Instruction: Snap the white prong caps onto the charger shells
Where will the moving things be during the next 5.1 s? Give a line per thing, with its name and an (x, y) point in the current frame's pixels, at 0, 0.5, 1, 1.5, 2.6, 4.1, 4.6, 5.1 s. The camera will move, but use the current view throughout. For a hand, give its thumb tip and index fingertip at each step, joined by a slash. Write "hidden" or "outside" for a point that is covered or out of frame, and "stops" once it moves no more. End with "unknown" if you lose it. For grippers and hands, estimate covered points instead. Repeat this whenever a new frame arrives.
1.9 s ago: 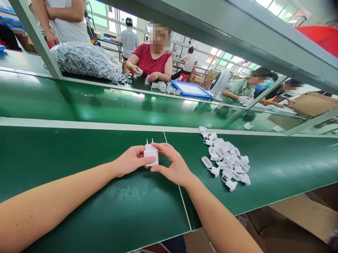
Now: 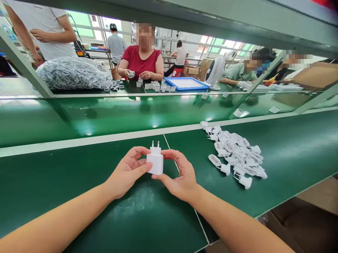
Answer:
assembled white charger: (155, 162) (152, 164) (148, 162) (149, 165) (151, 165) (79, 119) (76, 120) (76, 120)
white charger shell: (238, 112) (238, 112) (238, 112) (238, 112) (238, 112) (238, 112) (238, 112) (197, 115)
white prong cap: hidden hidden hidden hidden hidden hidden (190, 141) (194, 128)
left hand: (152, 162)/(150, 154) (150, 157)/(152, 155) (154, 162)/(158, 158) (154, 168)/(158, 164) (156, 167)/(160, 163) (90, 124)/(76, 122) (132, 114)/(123, 101) (189, 121)/(183, 113)
right hand: (153, 175)/(162, 153) (154, 175)/(154, 159) (154, 173)/(154, 155) (155, 172)/(151, 161) (155, 171)/(151, 161) (198, 139)/(206, 137) (187, 145)/(186, 138) (196, 129)/(192, 125)

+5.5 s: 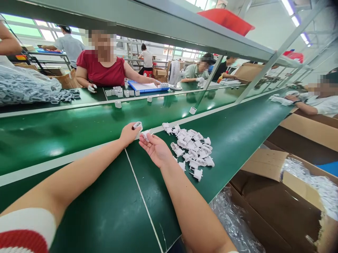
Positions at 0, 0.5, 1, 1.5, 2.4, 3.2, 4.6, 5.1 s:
white charger shell: (137, 126) (82, 208) (82, 214) (78, 230) (70, 243) (64, 240) outside outside
white prong cap: (145, 136) (77, 197) (41, 245) (71, 232) (70, 235) (60, 239) (55, 244) outside
left hand: (141, 127)/(140, 125) (107, 200)/(113, 184) (108, 201)/(106, 194) (108, 198)/(106, 193) (110, 198)/(107, 191) (109, 198)/(110, 190) (107, 200)/(102, 201) (107, 201)/(104, 200)
right hand: (146, 132)/(145, 133) (108, 175)/(114, 168) (102, 189)/(98, 185) (102, 187)/(96, 186) (102, 188)/(93, 188) (100, 188)/(104, 173) (106, 188)/(95, 183) (102, 193)/(93, 191)

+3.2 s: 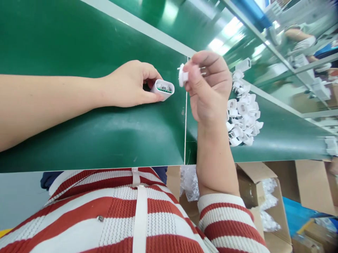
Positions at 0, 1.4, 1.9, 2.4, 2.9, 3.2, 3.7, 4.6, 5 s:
white charger shell: (163, 89) (150, 93) (146, 89) (148, 77) (151, 55) (152, 57) (181, 34) hidden hidden
white prong cap: (184, 75) (158, 82) (151, 81) (152, 66) hidden hidden (186, 13) hidden hidden
white charger shell: (243, 65) (243, 65) (243, 65) (243, 65) (243, 65) (243, 65) (243, 65) outside (176, 59)
white prong cap: hidden hidden hidden hidden hidden hidden hidden (230, 83) (187, 79)
left hand: (166, 97)/(163, 92) (164, 97)/(154, 95) (165, 98)/(157, 96) (166, 97)/(157, 97) (167, 95)/(159, 96) (167, 96)/(161, 97) (166, 67)/(158, 63) (179, 19)/outside (169, 80)/(169, 70)
right hand: (199, 66)/(192, 57) (172, 82)/(165, 65) (171, 84)/(161, 73) (174, 83)/(162, 82) (170, 82)/(162, 82) (169, 80)/(161, 84) (199, 69)/(218, 40) (230, 84)/(228, 78) (180, 84)/(182, 71)

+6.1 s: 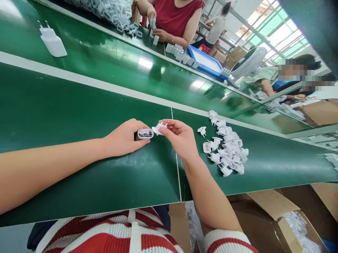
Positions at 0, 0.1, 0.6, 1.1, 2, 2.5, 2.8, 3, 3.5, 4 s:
white prong cap: (159, 129) (153, 128) (150, 129) (153, 130) (146, 133) (146, 132) (145, 132) (151, 127) (145, 132) (145, 133)
left hand: (150, 141)/(150, 134) (150, 140)/(148, 135) (149, 142)/(149, 137) (148, 141)/(148, 134) (149, 140)/(146, 138) stops
right hand: (159, 127)/(162, 123) (152, 129)/(156, 125) (149, 128)/(154, 126) (151, 132)/(160, 119) (151, 130)/(144, 130) (153, 129)/(145, 130) (152, 130)/(144, 130) (156, 129)/(150, 127) (150, 130)/(144, 130) (151, 130)/(144, 129)

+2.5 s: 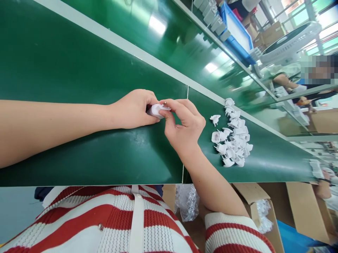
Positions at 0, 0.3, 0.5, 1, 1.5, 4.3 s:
white prong cap: (160, 109) (160, 108) (172, 102) (160, 108) (159, 109) hidden
right hand: (169, 107)/(160, 106) (169, 107)/(160, 105) (176, 106)/(170, 102) (167, 107)/(160, 106) (167, 107)/(158, 105) (148, 112)/(153, 96)

